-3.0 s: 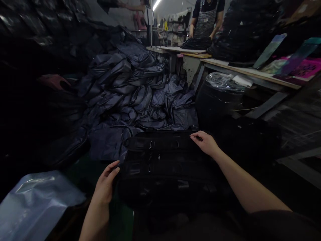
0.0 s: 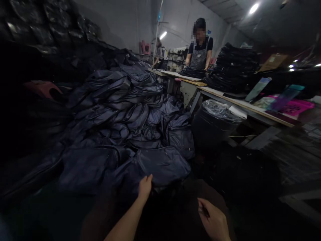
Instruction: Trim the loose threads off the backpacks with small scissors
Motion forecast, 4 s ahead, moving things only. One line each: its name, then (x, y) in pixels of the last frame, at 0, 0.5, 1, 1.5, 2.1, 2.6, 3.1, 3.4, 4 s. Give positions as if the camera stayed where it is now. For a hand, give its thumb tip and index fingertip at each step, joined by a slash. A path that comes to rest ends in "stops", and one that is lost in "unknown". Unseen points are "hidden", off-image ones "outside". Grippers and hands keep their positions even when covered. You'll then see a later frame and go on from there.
inside-out navy backpack: (153, 169) (111, 180) (152, 225) outside outside outside outside outside outside
small thread snips: (205, 211) (212, 218) (214, 230) outside outside outside (205, 232) (207, 236) outside
left hand: (155, 171)/(155, 172) (170, 191)/(165, 205) outside unknown
right hand: (200, 208)/(196, 199) (210, 217)/(203, 208) (207, 227)/(200, 226) outside outside outside outside/(190, 237) outside/(191, 240) outside

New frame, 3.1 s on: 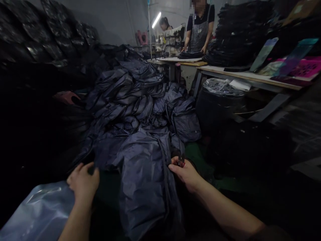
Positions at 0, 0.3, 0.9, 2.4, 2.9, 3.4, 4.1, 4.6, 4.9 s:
inside-out navy backpack: (149, 182) (151, 188) (147, 186) (147, 189) (148, 182) (149, 182) (146, 179) (150, 187) (150, 186)
small thread snips: (181, 161) (181, 161) (174, 168) hidden (180, 168) (181, 174) (181, 175) (181, 172) (184, 173)
left hand: (103, 166)/(101, 166) (162, 161)/(160, 149) (159, 158)/(162, 160) (163, 166)/(164, 167) (113, 185)/(112, 191) unknown
right hand: (169, 166)/(173, 166) (169, 167)/(172, 165) (173, 171)/(173, 164) (178, 179)/(176, 179) (169, 176)/(174, 171) (174, 180)/(177, 180) (174, 182)/(176, 181) (175, 182)/(174, 179) (174, 179)/(176, 173)

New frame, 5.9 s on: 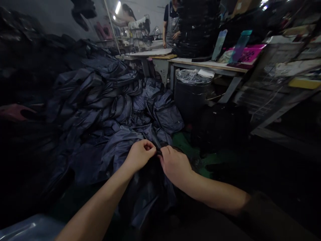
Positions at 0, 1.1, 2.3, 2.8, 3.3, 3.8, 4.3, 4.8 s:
small thread snips: (160, 153) (171, 144) (160, 151) (165, 148) (170, 145) (158, 136) (161, 135) (164, 134)
left hand: (155, 149)/(154, 150) (86, 172)/(81, 175) (155, 149)/(154, 150) (157, 149)/(155, 150) (132, 146)/(134, 139) (147, 142)/(150, 136) (145, 139)/(148, 138) (150, 144)/(147, 142)
right hand: (162, 156)/(163, 155) (167, 145)/(168, 142) (163, 153)/(162, 152) (162, 152)/(160, 153) (166, 146)/(165, 142) (159, 138)/(157, 136) (153, 138)/(153, 139) (160, 134)/(159, 130)

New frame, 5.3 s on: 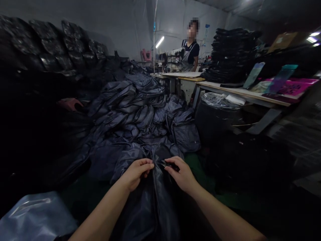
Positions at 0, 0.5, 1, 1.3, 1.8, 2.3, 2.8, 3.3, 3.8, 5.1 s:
inside-out navy backpack: (150, 195) (147, 198) (145, 199) (146, 200) (145, 201) (145, 198) (146, 199) (146, 198) (148, 198) (150, 197)
small thread snips: (168, 165) (161, 167) (159, 167) (159, 168) (160, 164) (174, 156) (167, 162) (168, 162) (170, 161) (168, 169)
left hand: (154, 165)/(153, 166) (151, 166)/(150, 166) (150, 165)/(149, 165) (150, 166)/(150, 165) (150, 166)/(149, 165) (149, 166)/(148, 166) (149, 165)/(149, 166) (153, 165)/(157, 163) (154, 163)/(156, 164) (158, 158)/(157, 160)
right hand: (167, 168)/(165, 162) (158, 170)/(156, 164) (156, 170)/(153, 163) (155, 172)/(153, 165) (150, 169)/(155, 165) (165, 159)/(169, 165) (158, 165)/(159, 158) (159, 165)/(161, 170) (162, 161)/(163, 159) (164, 170)/(166, 167)

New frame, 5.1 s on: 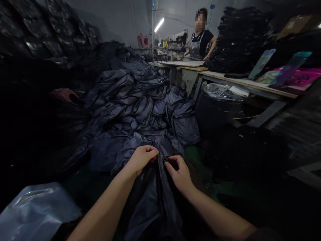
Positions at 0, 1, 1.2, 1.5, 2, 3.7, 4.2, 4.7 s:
inside-out navy backpack: (153, 191) (152, 189) (150, 191) (150, 189) (151, 189) hidden (212, 186) (199, 174)
small thread snips: (171, 163) (177, 152) (167, 153) (200, 138) (190, 163) hidden hidden hidden
left hand: (160, 152)/(159, 153) (158, 153)/(158, 155) (157, 153)/(157, 155) (155, 154)/(155, 156) (156, 155)/(156, 154) (201, 176)/(199, 183) (172, 131)/(168, 137) (172, 149)/(171, 150)
right hand: (166, 164)/(168, 160) (171, 149)/(172, 147) (157, 154)/(161, 154) (190, 138)/(193, 143) (181, 162)/(184, 164) unknown

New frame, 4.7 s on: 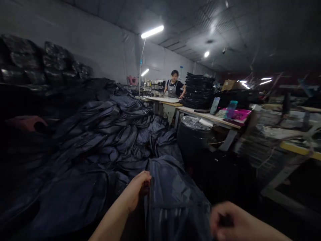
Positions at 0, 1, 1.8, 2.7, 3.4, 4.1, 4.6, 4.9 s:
inside-out navy backpack: (177, 201) (168, 196) (159, 198) (153, 207) (162, 212) (164, 202) (167, 206) (166, 204)
small thread snips: hidden (153, 181) (154, 174) (146, 182) (166, 165) (171, 164) (174, 163) (178, 183)
left hand: (153, 178)/(152, 180) (147, 185)/(148, 177) (139, 183)/(143, 186) (135, 182)/(136, 185) (115, 172)/(115, 169) (183, 222)/(182, 214) outside outside

